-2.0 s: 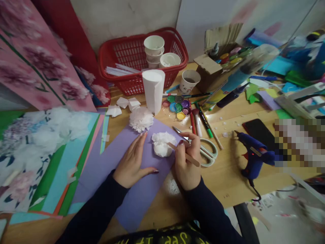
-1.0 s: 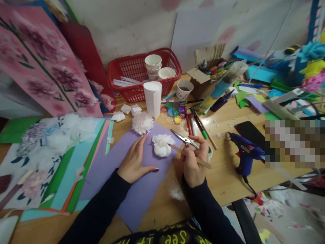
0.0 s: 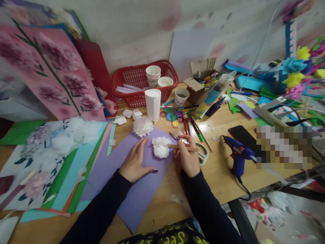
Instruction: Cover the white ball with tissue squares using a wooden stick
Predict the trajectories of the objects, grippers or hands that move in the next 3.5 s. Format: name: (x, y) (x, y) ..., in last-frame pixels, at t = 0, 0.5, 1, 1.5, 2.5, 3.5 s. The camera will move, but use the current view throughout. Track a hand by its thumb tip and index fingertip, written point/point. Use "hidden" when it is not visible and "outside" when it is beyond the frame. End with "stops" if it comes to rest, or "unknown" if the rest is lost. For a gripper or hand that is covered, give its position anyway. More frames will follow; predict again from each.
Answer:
wooden craft stick: (183, 148) (180, 155) (187, 154) (192, 154) (204, 161) (152, 179)
left hand: (155, 168)/(148, 138) (155, 169)/(148, 138) (154, 168)/(148, 138) (153, 166)/(148, 138) (159, 165)/(149, 142) (153, 170)/(163, 175)
right hand: (178, 139)/(179, 138) (172, 152)/(168, 151) (183, 151)/(180, 151) (191, 149)/(184, 150) (198, 155)/(192, 151) (167, 200)/(159, 189)

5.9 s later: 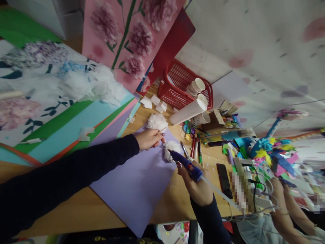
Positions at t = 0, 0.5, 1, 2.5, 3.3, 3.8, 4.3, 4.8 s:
left hand: (163, 134)/(163, 142) (162, 135)/(163, 141) (161, 134)/(163, 141) (170, 140)/(162, 141) (169, 140)/(162, 142) (165, 138)/(162, 142) (161, 138)/(163, 142) (161, 137)/(163, 142)

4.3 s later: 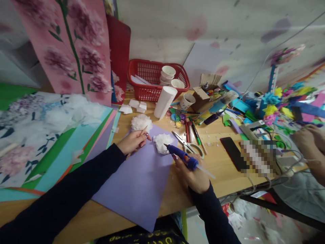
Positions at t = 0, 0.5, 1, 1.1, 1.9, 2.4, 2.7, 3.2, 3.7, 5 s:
wooden craft stick: (140, 136) hidden hidden hidden hidden hidden (138, 138) (137, 139) (138, 141) (157, 163)
blue hot glue gun: (184, 157) (181, 158) (178, 158) (179, 159) (176, 157) (185, 161) (187, 159) (189, 157) (195, 160) (229, 161)
left hand: (146, 136)/(149, 139) (147, 135)/(149, 139) (147, 134)/(149, 139) (147, 134)/(149, 139) (147, 134)/(149, 139) (149, 134)/(149, 139) (150, 135)/(149, 138) (151, 136)/(148, 138) (152, 131)/(147, 137) (161, 150)/(155, 150)

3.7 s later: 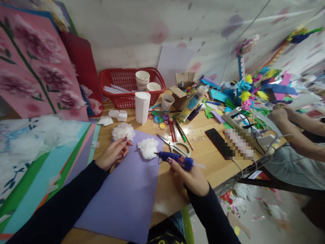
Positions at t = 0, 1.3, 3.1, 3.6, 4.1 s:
wooden craft stick: (118, 152) (137, 172) (164, 185) (164, 182) (164, 179)
blue hot glue gun: (177, 160) (217, 155) (212, 158) stops
white tissue square: (53, 182) (53, 182) (53, 182) (53, 182) (59, 174)
left hand: (131, 140)/(130, 145) (137, 158)/(136, 159) (133, 187)/(136, 178) (17, 174)/(21, 171) (54, 177)/(50, 178)
right hand: (169, 159)/(174, 172) (210, 153)/(211, 156) (161, 179)/(158, 166) unknown

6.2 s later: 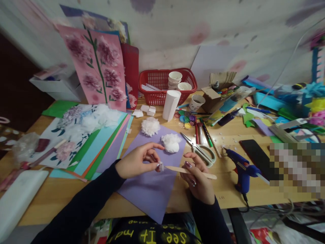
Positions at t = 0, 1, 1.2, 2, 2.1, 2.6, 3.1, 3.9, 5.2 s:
wooden craft stick: (191, 172) (197, 168) (198, 165) (196, 163) (196, 163) (189, 146) (178, 137) (172, 138) (190, 141)
white tissue square: (160, 167) (160, 146) (162, 139) (165, 139) (165, 138) (165, 138) (164, 138) (165, 138) hidden
left hand: (160, 167)/(164, 151) (158, 147)/(159, 144) (158, 140)/(162, 139) (163, 140)/(162, 128) (162, 140)/(163, 128) (161, 140)/(162, 128) (162, 140)/(162, 128) (162, 140)/(163, 127) (113, 119)/(116, 122)
right hand: (186, 161)/(185, 157) (194, 156)/(195, 153) (194, 153)/(195, 150) (193, 151)/(195, 149) (192, 152)/(194, 149) (182, 137)/(183, 131) (170, 131)/(171, 123) (167, 133)/(165, 125) (181, 131)/(183, 124)

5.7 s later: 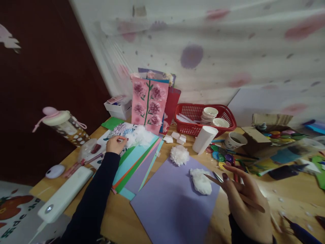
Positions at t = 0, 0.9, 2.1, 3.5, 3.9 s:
wooden craft stick: (233, 192) (226, 196) (221, 200) (224, 198) (225, 199)
white tissue square: hidden (128, 141) (186, 188) (193, 191) (193, 192)
left hand: (127, 141)/(125, 142) (127, 140)/(126, 141) (185, 185)/(190, 167) (191, 193)/(197, 172) (190, 193)/(196, 169)
right hand: (223, 176)/(224, 168) (218, 179)/(217, 172) (214, 184)/(212, 177) (219, 183)/(217, 175) (218, 184)/(216, 176)

